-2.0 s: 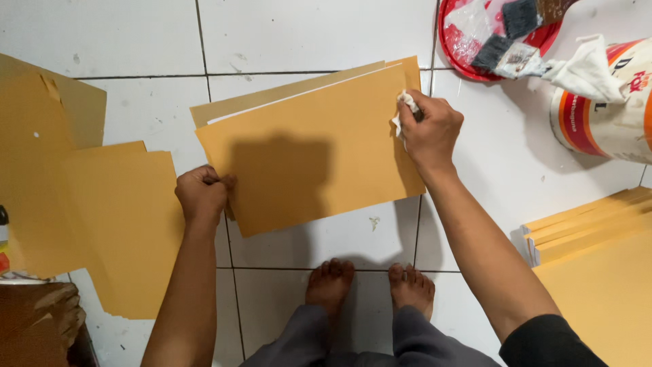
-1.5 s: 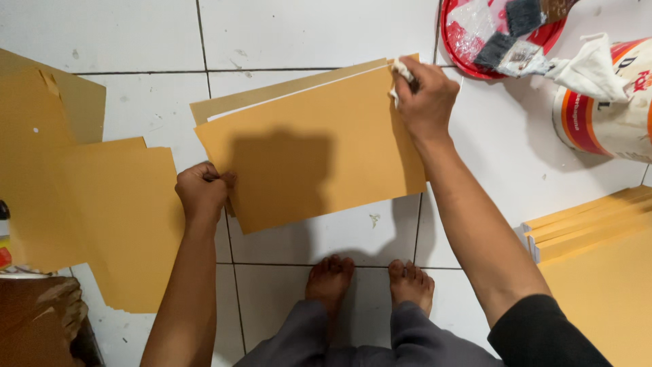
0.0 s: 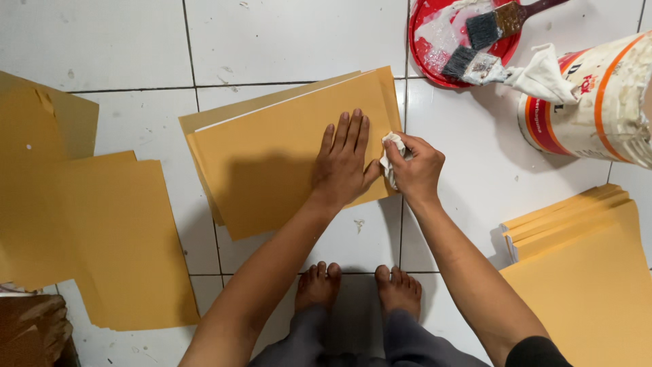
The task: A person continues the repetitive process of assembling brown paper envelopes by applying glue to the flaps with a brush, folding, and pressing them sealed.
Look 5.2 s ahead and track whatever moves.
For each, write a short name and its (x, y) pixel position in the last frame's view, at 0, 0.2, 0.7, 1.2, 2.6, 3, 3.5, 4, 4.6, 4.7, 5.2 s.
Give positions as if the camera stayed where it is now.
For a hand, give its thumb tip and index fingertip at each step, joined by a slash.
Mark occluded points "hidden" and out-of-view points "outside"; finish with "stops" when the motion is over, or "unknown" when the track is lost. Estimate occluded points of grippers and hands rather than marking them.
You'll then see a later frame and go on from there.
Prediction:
brown paper envelope: (301, 151) (301, 151) (301, 151) (300, 152) outside outside (580, 307) stops
brown paper envelope: (192, 122) (192, 122) (192, 122) (192, 122) (192, 122) (192, 122) (192, 122) (192, 122) (192, 122) (192, 122) (287, 140)
crumpled white rag: (391, 153) (381, 122) (375, 100) (394, 281) (435, 345) stops
left hand: (377, 166)/(368, 125) (376, 167)/(368, 126) (375, 169)/(367, 126) (371, 164)/(365, 125) outside outside (572, 256)/(563, 213) (338, 203)/(320, 163) (303, 217)/(297, 178) (281, 221)/(258, 181) (240, 222)/(207, 190)
right hand: (386, 147)/(392, 138) (377, 114)/(382, 107) (370, 89)/(375, 86) (390, 280)/(389, 273) outside/(538, 333) outside outside outside (469, 301)/(478, 279) (445, 299)/(448, 267) (371, 209)/(370, 163)

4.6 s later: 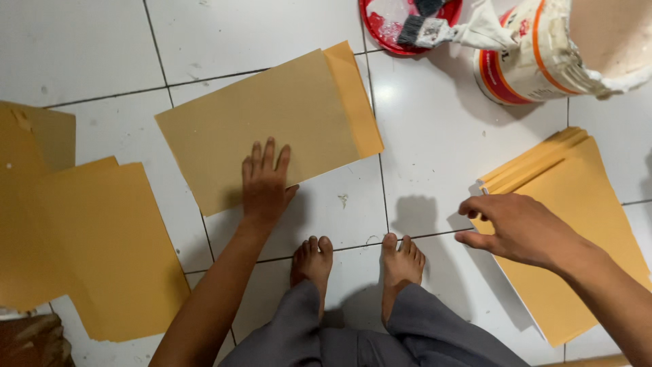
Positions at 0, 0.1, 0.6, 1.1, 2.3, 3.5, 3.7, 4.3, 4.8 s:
glue brush with white wrapped handle: (453, 34) (453, 34) (453, 34) (453, 34) (453, 34) (376, 138) (346, 74) (384, 190) (379, 183)
left hand: (296, 193)/(287, 153) (276, 200)/(249, 159) (235, 204)/(201, 173) (227, 213)/(202, 174) (290, 181)/(272, 136) (314, 175)/(297, 102) stops
right hand: (461, 243)/(467, 224) (439, 245)/(439, 218) (361, 178)/(354, 131) (357, 156)/(356, 142) (483, 68)/(479, 79) (375, 138)/(385, 134) (355, 76)/(349, 71) (400, 191)/(389, 196) (389, 185)/(385, 187)

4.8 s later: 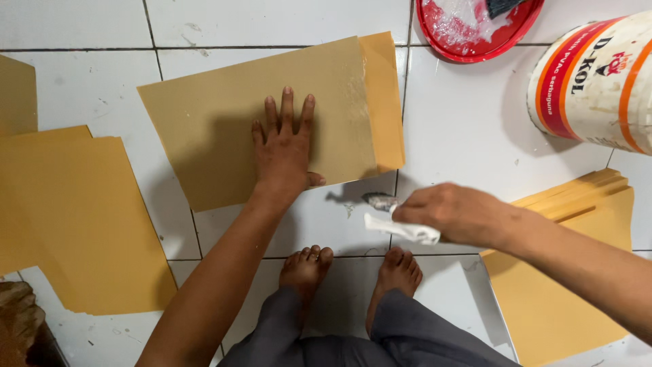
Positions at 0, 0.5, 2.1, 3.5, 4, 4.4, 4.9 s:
glue brush with white wrapped handle: (395, 216) (356, 16) (368, 31) (417, 92) (379, 70) (387, 74) (374, 147)
right hand: (409, 229)/(405, 230) (386, 22)/(404, 18) (406, 36)/(401, 42) (414, 98)/(420, 117) (387, 87)/(384, 89) (394, 91)/(394, 85) (391, 159)/(382, 164)

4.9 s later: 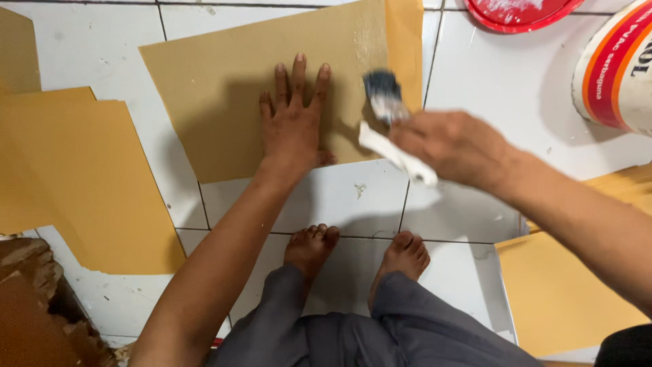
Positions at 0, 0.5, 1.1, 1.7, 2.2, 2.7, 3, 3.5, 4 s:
glue brush with white wrapped handle: (392, 127) (401, 74) (408, 60) outside hidden hidden hidden outside outside
left hand: (335, 167)/(326, 72) (334, 166)/(329, 72) (332, 169)/(328, 75) (334, 166)/(327, 70) (340, 167)/(327, 69) (334, 163)/(325, 85) (332, 160)/(323, 83) (394, 100)/(378, 115) (376, 104)/(364, 118)
right hand: (409, 141)/(399, 147) (413, 101)/(398, 97) (411, 75)/(440, 64) outside (568, 73)/(560, 88) (413, 149)/(412, 142) (407, 151)/(411, 156) (388, 162)/(391, 167) (409, 250)/(420, 245)

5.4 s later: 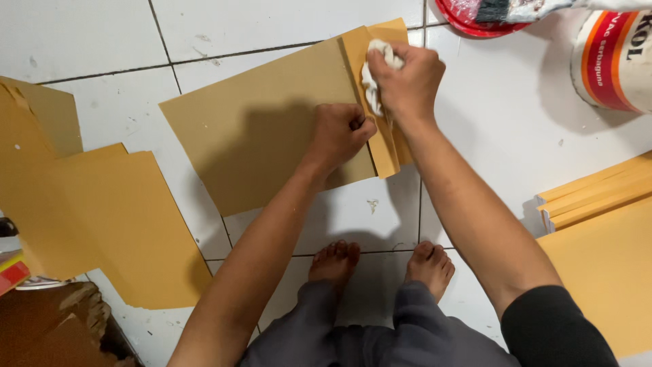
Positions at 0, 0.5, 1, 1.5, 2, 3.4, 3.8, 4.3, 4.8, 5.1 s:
crumpled white rag: (375, 73) (370, 41) (400, 217) (390, 149) (377, 105) (346, 85) (356, 64) (385, 204) (388, 188) (380, 146)
left hand: (367, 127)/(360, 139) (367, 129)/(348, 137) (367, 124)/(359, 139) (351, 132)/(334, 97) (351, 133)/(334, 94) (350, 133)/(335, 97) (350, 133)/(335, 96) (347, 132)/(335, 96) (365, 172)/(346, 126) (366, 175)/(349, 131)
right hand: (373, 61)/(377, 59) (369, 36)/(380, 58) (404, 204)/(407, 199) (387, 137)/(393, 130) (379, 94)/(385, 98) (346, 85)/(348, 82) (356, 61)/(363, 60) (398, 198)/(386, 199) (393, 166)/(400, 158) (385, 124)/(389, 121)

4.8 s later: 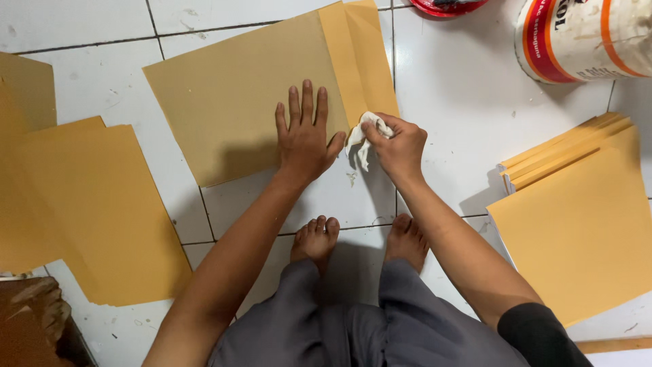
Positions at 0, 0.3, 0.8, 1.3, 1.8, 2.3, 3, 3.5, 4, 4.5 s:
brown paper envelope: (261, 95) (261, 95) (261, 95) (261, 95) (261, 95) (260, 102) (309, 123) (544, 141) (634, 278) (601, 245)
crumpled white rag: (364, 136) (355, 99) (346, 78) (365, 162) (398, 209) (431, 226) (461, 240) stops
left hand: (342, 138)/(323, 94) (343, 140)/(326, 99) (342, 137)/(328, 100) (340, 134)/(326, 98) (351, 155)/(372, 121) (361, 144)/(368, 141) (237, 229)/(272, 202) (536, 165)/outside (523, 232)/(541, 202) (372, 170)/(377, 130)
right hand: (368, 129)/(374, 122) (359, 92)/(363, 89) (354, 72)/(360, 72) (365, 165)/(368, 158) (398, 209)/(406, 190) (431, 223)/(448, 206) (362, 209)/(357, 179) (528, 217)/(509, 185) outside (642, 254)/(650, 254)

